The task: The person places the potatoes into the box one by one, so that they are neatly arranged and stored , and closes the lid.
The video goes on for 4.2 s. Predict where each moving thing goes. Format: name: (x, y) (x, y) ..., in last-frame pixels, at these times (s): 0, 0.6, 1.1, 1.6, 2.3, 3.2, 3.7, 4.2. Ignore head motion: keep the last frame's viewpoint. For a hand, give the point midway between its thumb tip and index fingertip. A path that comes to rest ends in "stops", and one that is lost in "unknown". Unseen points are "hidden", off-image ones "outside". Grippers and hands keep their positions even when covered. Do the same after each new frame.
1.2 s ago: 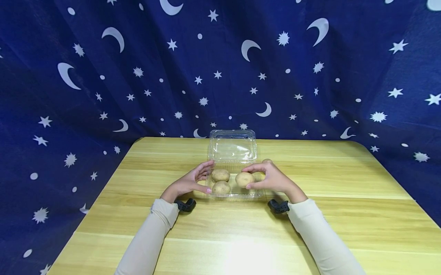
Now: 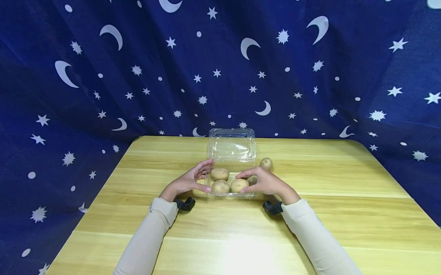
right hand: (243, 187) (243, 188) (243, 185) (244, 183) (246, 180) (251, 171) (253, 168) (256, 165)

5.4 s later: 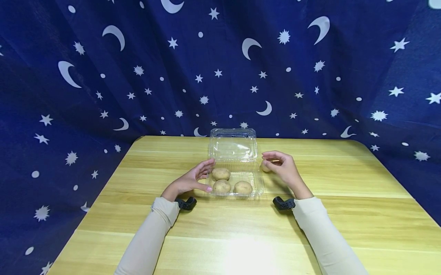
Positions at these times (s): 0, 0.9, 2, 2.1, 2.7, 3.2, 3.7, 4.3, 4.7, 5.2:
yellow potato with a dark spot: (266, 166) (266, 166) (267, 165) (267, 165) (268, 165) (272, 167) (274, 169) (275, 168) (274, 165) (270, 163)
right hand: (270, 159) (276, 158) (274, 163) (274, 163) (275, 165) (276, 165) (279, 169) (280, 169) (279, 165) (276, 163)

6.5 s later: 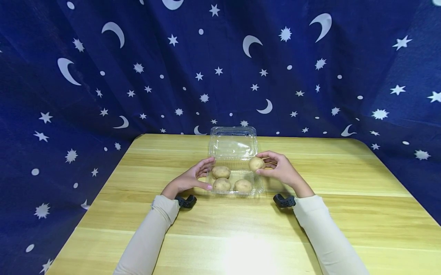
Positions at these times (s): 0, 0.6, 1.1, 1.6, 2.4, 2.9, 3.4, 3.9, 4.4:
yellow potato with a dark spot: (256, 164) (251, 165) (247, 167) (244, 169) stops
right hand: (262, 166) (257, 167) (252, 169) stops

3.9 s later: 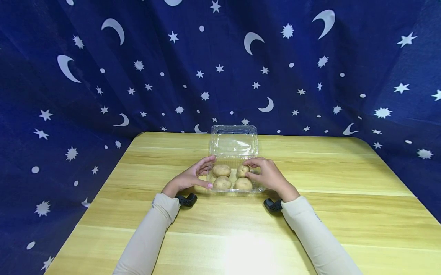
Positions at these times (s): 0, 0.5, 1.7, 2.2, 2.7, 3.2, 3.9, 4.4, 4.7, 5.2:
clear plastic box with hinged lid: (234, 158) (234, 158) (234, 158) (235, 158) (235, 157) (235, 158) (236, 162) (236, 171) stops
right hand: (250, 171) (251, 169) (264, 157) (264, 159) (264, 159) (264, 159) (263, 160) (264, 161) (267, 164) (268, 160)

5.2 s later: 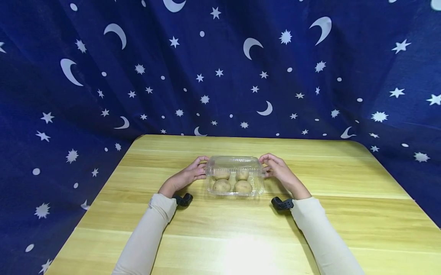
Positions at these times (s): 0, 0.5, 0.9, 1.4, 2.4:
right hand: (267, 162) (266, 167) (265, 169) (263, 172) (262, 174)

